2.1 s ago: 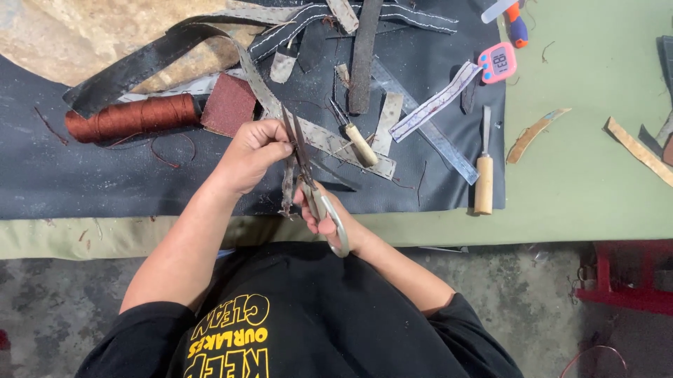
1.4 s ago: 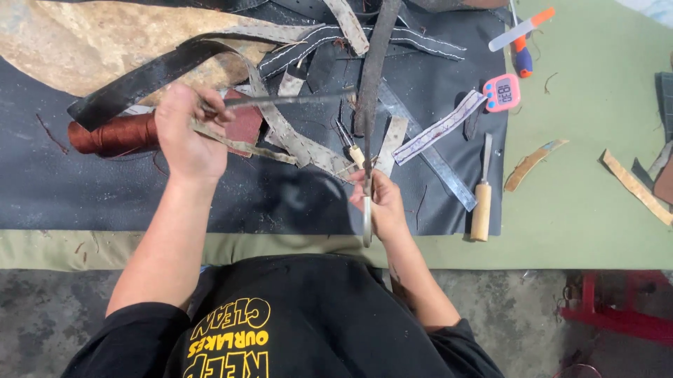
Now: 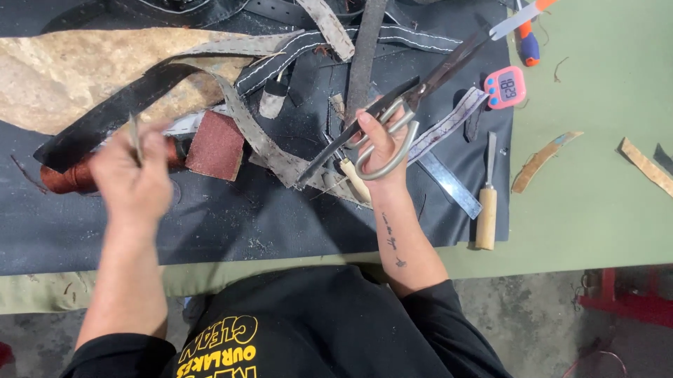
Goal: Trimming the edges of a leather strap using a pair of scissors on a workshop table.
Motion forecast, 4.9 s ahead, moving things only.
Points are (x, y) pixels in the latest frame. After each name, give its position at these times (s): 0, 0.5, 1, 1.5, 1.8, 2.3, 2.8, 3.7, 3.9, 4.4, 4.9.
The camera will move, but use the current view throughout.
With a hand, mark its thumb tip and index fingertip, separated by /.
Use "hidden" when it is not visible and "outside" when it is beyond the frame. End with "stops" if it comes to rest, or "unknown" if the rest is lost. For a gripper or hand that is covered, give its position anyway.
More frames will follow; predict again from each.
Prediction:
large metal scissors: (414, 97) (380, 101) (385, 127) (402, 121) (370, 147) (358, 135) stops
narrow black leather strap: (355, 128) (340, 131) (332, 152) (227, 104) (248, 69) (260, 94) (301, 114) (301, 153) (301, 152) (301, 134) (307, 135)
ragged grey leather offcut: (136, 139) (144, 159) stops
left hand: (155, 134)/(168, 130) (279, 173)/(279, 155) (311, 192)/(312, 202) (237, 154)/(245, 145) (229, 128)/(240, 115) (263, 129)/(287, 138) (294, 146)/(298, 168) (290, 163)/(292, 168) (277, 159)/(283, 167) (249, 136)/(251, 138) (248, 131)/(238, 123)
right hand: (359, 114)/(374, 106) (337, 120)/(349, 110) (340, 119)/(357, 114) (377, 129)/(386, 116) (368, 164)/(384, 151) (337, 140)/(335, 127) (294, 121)/(276, 127) (299, 135)/(287, 135) (314, 131)/(307, 143) (340, 119)/(323, 136) (336, 129)/(327, 134)

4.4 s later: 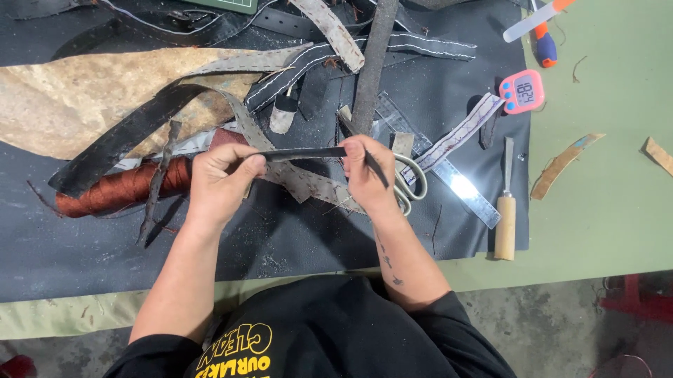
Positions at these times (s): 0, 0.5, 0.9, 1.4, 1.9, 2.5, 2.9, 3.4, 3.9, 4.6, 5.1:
large metal scissors: (387, 166) (387, 166) (387, 166) (387, 166) (367, 158) (366, 160) (362, 168) (326, 134) (342, 136) (339, 140) (371, 128)
narrow black leather strap: (313, 153) (320, 154) (315, 144) (294, 147) (240, 126) (259, 99) (268, 103) (287, 95) (303, 117) (300, 126) (306, 151)
left hand: (260, 157)/(262, 158) (259, 152)/(249, 144) (251, 134)/(239, 122) (266, 118)/(269, 108) (243, 105)/(252, 91) (264, 103)/(268, 114) (267, 104)/(267, 118) (288, 95)/(286, 109) (312, 121)/(319, 129) (316, 127)/(320, 139) (310, 91)/(316, 87)
right hand: (353, 137)/(335, 154) (348, 147)/(339, 152) (357, 152)/(351, 145) (318, 185)/(313, 178) (357, 188)/(369, 168) (380, 188)/(393, 163) (357, 210)/(361, 175) (329, 226)/(306, 166) (352, 230)/(315, 165) (354, 216)/(327, 198) (331, 174)/(330, 168)

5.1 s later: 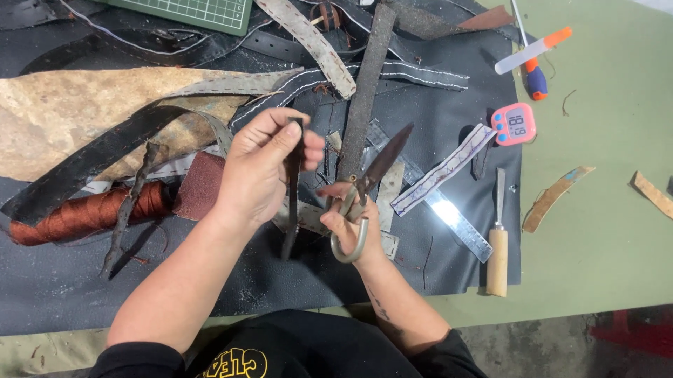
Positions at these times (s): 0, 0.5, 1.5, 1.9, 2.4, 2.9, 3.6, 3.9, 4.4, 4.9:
large metal scissors: (360, 189) (356, 196) (395, 183) (453, 179) (430, 168) (350, 192) (337, 195) (336, 196) (329, 200) (326, 201)
narrow black leather strap: (292, 187) (332, 177) (289, 140) (358, 172) (318, 83) (263, 56) (296, 56) (282, 57) (235, 65) (253, 68)
left hand: (299, 125)/(306, 121) (340, 157)/(344, 155) (259, 110)/(256, 103) (300, 178)/(312, 170) (283, 135)/(288, 133) (273, 113)/(270, 110) (291, 124)/(285, 119) (287, 121)/(284, 117) (261, 109)/(255, 112) (274, 118)/(267, 121)
right hand: (319, 211)/(319, 202) (319, 208)/(328, 211) (355, 188)/(358, 183) (416, 165)/(420, 167) (401, 165)/(404, 156) (324, 231)/(329, 187) (309, 237)/(321, 195) (316, 226)/(323, 203) (309, 242)/(317, 205) (326, 259)/(310, 202)

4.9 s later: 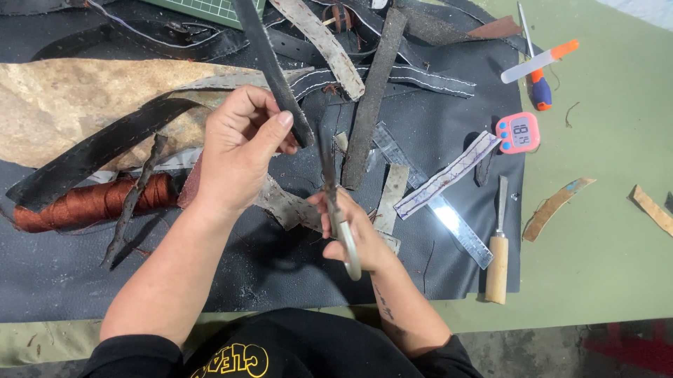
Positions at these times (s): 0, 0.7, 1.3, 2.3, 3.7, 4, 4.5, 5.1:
narrow black leather strap: (269, 63) (310, 74) (309, 81) (281, 66) (314, 77) stops
left hand: (287, 114)/(279, 117) (313, 130)/(309, 130) (312, 130)/(308, 131) (299, 121)/(290, 125) (320, 135)/(313, 136) stops
right hand: (330, 257)/(315, 201) (352, 263)/(315, 201) (350, 262)/(316, 200) (347, 261)/(315, 199) (353, 267)/(321, 217) (353, 266)/(322, 220) (349, 258)/(322, 226) (337, 237)/(324, 230)

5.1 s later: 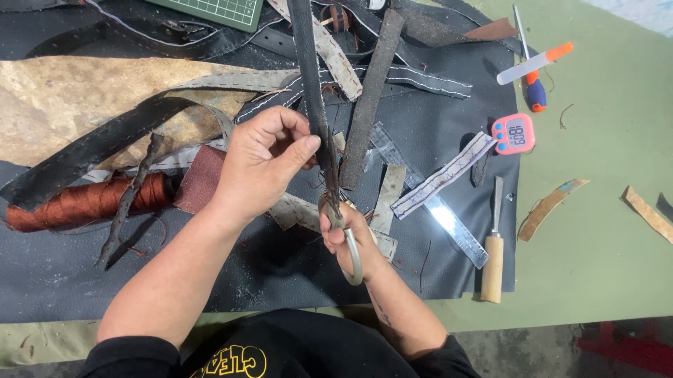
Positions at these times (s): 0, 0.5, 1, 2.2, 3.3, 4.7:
large metal scissors: (332, 200) (325, 202) (327, 205) (332, 205) (333, 214) (319, 217)
narrow black leather strap: (310, 79) (288, 83) (307, 90) (311, 94) (315, 107) (301, 104)
left hand: (315, 139)/(309, 140) (302, 136)/(295, 143) (303, 153)/(304, 156) (311, 159)/(308, 164) (311, 162)/(311, 171) (299, 144)/(295, 153)
right hand: (334, 237)/(321, 230) (325, 234)/(318, 229) (337, 274)/(308, 210) (337, 245)/(317, 229) (346, 274)/(309, 203) (302, 273)/(297, 209)

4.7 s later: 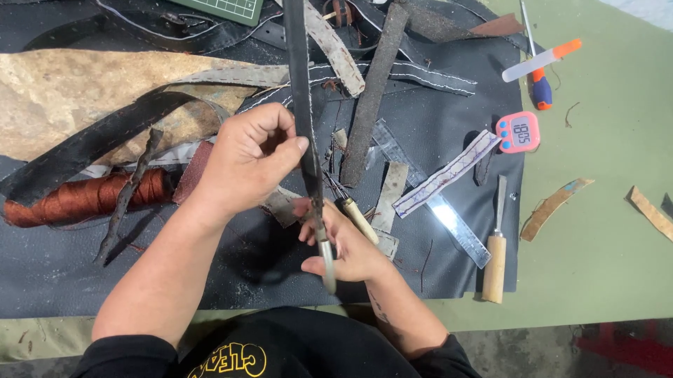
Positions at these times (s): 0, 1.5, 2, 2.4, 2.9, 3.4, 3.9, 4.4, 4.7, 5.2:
large metal scissors: (320, 215) (337, 212) (327, 218) (333, 216) (335, 217) (334, 215) (329, 215) (378, 205) (370, 201) (390, 198)
narrow black leather strap: (302, 100) (331, 110) (290, 113) (309, 125) (308, 127) (308, 126) (281, 102) (316, 133) (317, 123) (295, 134)
left hand: (300, 141)/(296, 150) (325, 157)/(321, 170) (298, 150)/(295, 160) (308, 156)/(307, 168) (307, 155)/(307, 168) (308, 154)/(304, 166) (286, 126)/(278, 131) (322, 149)/(319, 146) (326, 146)/(317, 146) (287, 117)/(271, 120)
right hand: (302, 272)/(297, 207) (339, 244)/(320, 226) (323, 265)/(314, 223) (344, 272)/(305, 206) (345, 269)/(315, 224) (332, 264)/(309, 209) (327, 266)/(310, 200) (337, 221)/(342, 194) (331, 214)/(341, 198) (348, 208)/(357, 197)

